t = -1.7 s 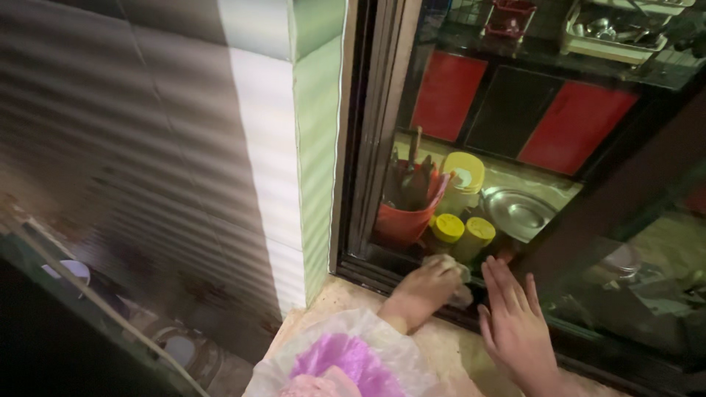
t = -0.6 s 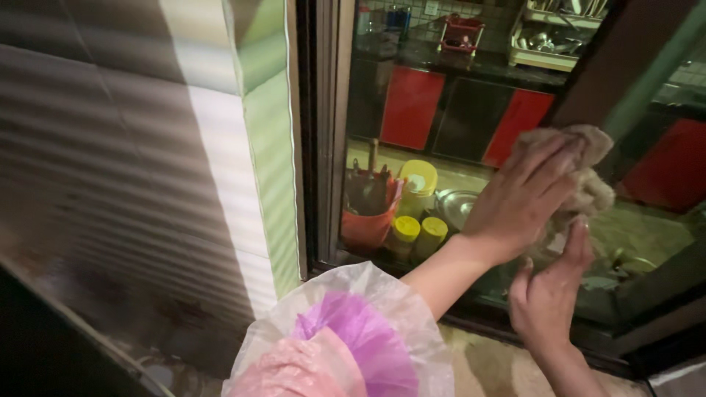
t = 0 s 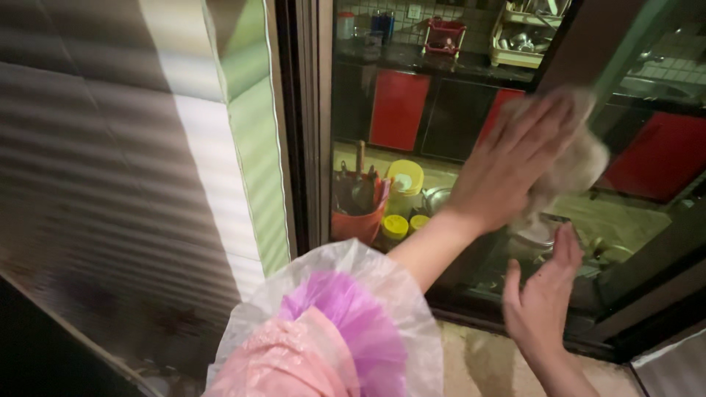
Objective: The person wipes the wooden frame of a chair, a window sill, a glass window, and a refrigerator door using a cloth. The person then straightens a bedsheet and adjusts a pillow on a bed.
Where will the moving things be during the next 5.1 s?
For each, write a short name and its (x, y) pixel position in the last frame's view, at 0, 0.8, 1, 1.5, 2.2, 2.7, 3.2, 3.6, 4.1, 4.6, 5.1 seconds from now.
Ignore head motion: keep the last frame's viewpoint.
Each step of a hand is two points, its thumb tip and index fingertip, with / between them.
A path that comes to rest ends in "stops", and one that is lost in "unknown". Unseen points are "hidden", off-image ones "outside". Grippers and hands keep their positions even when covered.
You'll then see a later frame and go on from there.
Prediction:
beige cleaning cloth: (563, 149) (466, 292) (468, 294) (526, 304) (574, 234) (635, 164) outside (546, 240) (607, 307) (522, 308) (536, 300)
left hand: (545, 192)/(571, 122) (453, 313)/(475, 291) (460, 318)/(479, 290) (514, 280)/(502, 253) (512, 270)/(500, 248) (527, 249)/(526, 230) (595, 265)/(595, 242) (548, 254)/(551, 239) (533, 265)/(533, 253) (509, 267)/(508, 254) (544, 273)/(537, 256)
right hand: (514, 264)/(565, 228) (511, 288)/(559, 255) (515, 299)/(540, 263) (551, 288)/(542, 282) (531, 253)/(568, 225) (562, 187)/(616, 145) (661, 235)/outside (504, 270)/(520, 244) (570, 305)/(587, 296) (490, 290)/(497, 286) (564, 286)/(538, 287)

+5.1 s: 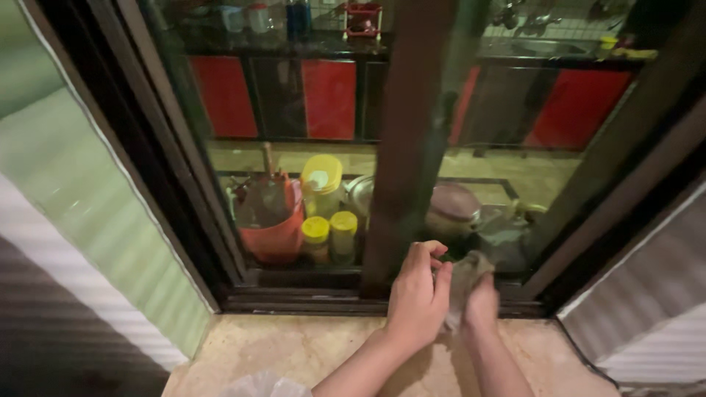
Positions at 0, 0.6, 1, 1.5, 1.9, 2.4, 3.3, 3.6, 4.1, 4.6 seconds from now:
beige cleaning cloth: (466, 285) outside (625, 230) (699, 158) (561, 286) (514, 292) (699, 81) (664, 79) (375, 75) (364, 232)
left hand: (448, 266)/(440, 249) (532, 270)/(521, 248) (534, 281)/(523, 259) (530, 281)/(520, 260) (501, 290)/(492, 273) (496, 284)/(486, 265) (533, 282)/(518, 257) (499, 274)/(485, 251) (404, 257)/(390, 236) (300, 271)/(287, 253)
right hand: (487, 265)/(466, 271) outside (586, 226)/(656, 213) (646, 171)/outside (551, 269)/(590, 277) (509, 282)/(516, 280) (694, 78)/outside (618, 82)/(687, 31) (386, 93)/(382, 22) (334, 248)/(318, 216)

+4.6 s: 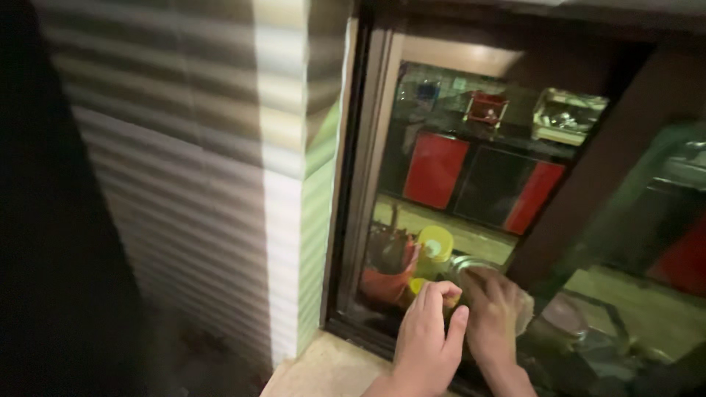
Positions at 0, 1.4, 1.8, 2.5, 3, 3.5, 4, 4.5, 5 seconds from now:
beige cleaning cloth: (502, 300) (436, 339) (435, 321) outside outside hidden hidden hidden hidden
left hand: (463, 309)/(455, 293) (414, 299)/(404, 284) (412, 347)/(395, 311) outside outside unknown
right hand: (470, 304)/(464, 273) (431, 331)/(428, 310) (467, 296)/(451, 296) (443, 309)/(411, 332) outside outside unknown

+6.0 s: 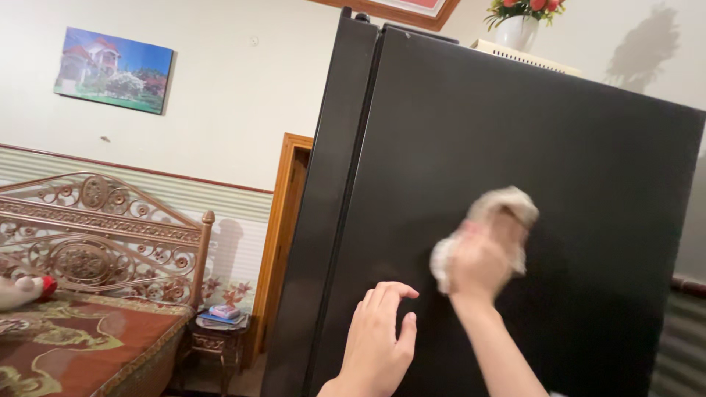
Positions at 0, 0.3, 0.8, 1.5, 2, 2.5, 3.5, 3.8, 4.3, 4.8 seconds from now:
beige cleaning cloth: (491, 232) (383, 242) (449, 195) (402, 174) (583, 148) (577, 216) (520, 298) (540, 344) (579, 361) outside
left hand: (411, 317)/(412, 296) (378, 294)/(371, 283) (373, 293)/(361, 280) (416, 268)/(406, 248) (493, 212)/(482, 193) (531, 248)/(517, 230) (523, 295)/(512, 277) (522, 334)/(514, 311) (510, 348)/(503, 326) (483, 369)/(475, 348)
right hand: (463, 225)/(487, 203) (366, 271)/(363, 241) (446, 200)/(447, 188) (383, 190)/(379, 159) (567, 151)/(579, 140) (533, 238)/(558, 208) (458, 326)/(483, 290) (517, 361)/(520, 334) (537, 356)/(566, 342) outside/(539, 387)

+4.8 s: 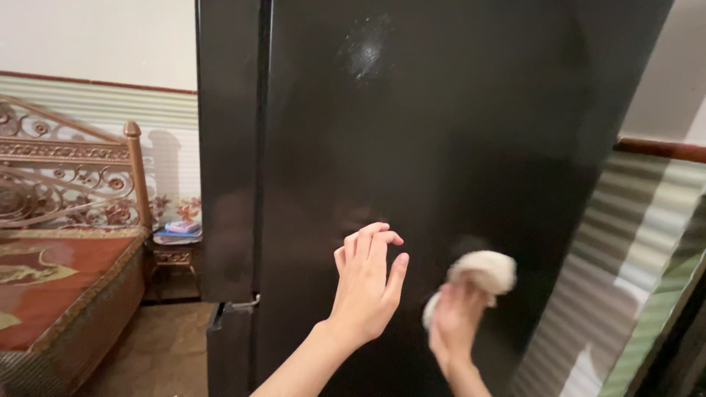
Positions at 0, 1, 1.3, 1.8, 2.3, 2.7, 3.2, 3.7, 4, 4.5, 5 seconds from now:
beige cleaning cloth: (477, 278) (329, 357) (264, 316) (168, 188) outside outside outside (617, 120) (585, 65) (509, 122) (557, 223)
left hand: (405, 261)/(399, 242) (285, 294)/(273, 273) (210, 282)/(200, 262) (47, 224)/(25, 195) outside outside (411, 50)/(393, 14) (514, 101)/(497, 69) (531, 107)/(511, 75) (494, 161)/(483, 128) (459, 206)/(453, 180)
right hand: (444, 287)/(464, 265) (319, 395)/(303, 367) (237, 364)/(219, 321) (162, 220)/(147, 187) outside outside outside (587, 110)/(616, 111) (551, 63)/(570, 44) (484, 148)/(494, 110) (539, 216)/(554, 206)

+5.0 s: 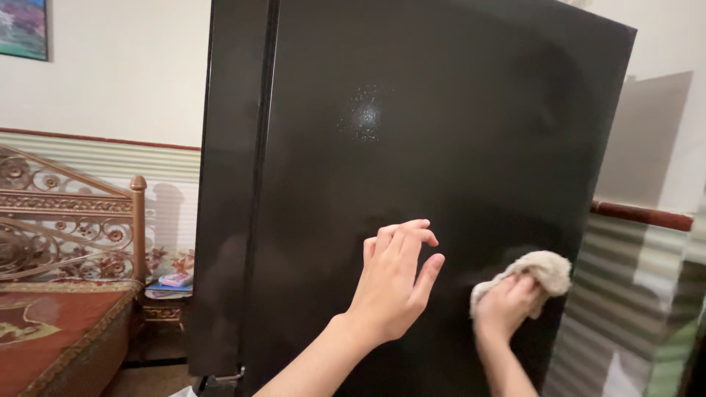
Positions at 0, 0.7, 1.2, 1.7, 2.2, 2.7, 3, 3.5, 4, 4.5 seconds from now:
beige cleaning cloth: (529, 277) (461, 306) (522, 338) (491, 382) (484, 338) outside outside outside outside outside
left hand: (438, 261)/(433, 241) (435, 293)/(432, 273) (454, 308)/(448, 288) (464, 325)/(458, 304) (465, 348)/(459, 324) outside/(422, 379) outside outside/(335, 389) outside outside
right hand: (514, 270)/(526, 261) (457, 313)/(465, 294) (518, 335)/(546, 321) (471, 386)/(511, 381) (471, 353)/(502, 342) outside outside outside/(349, 379) outside outside

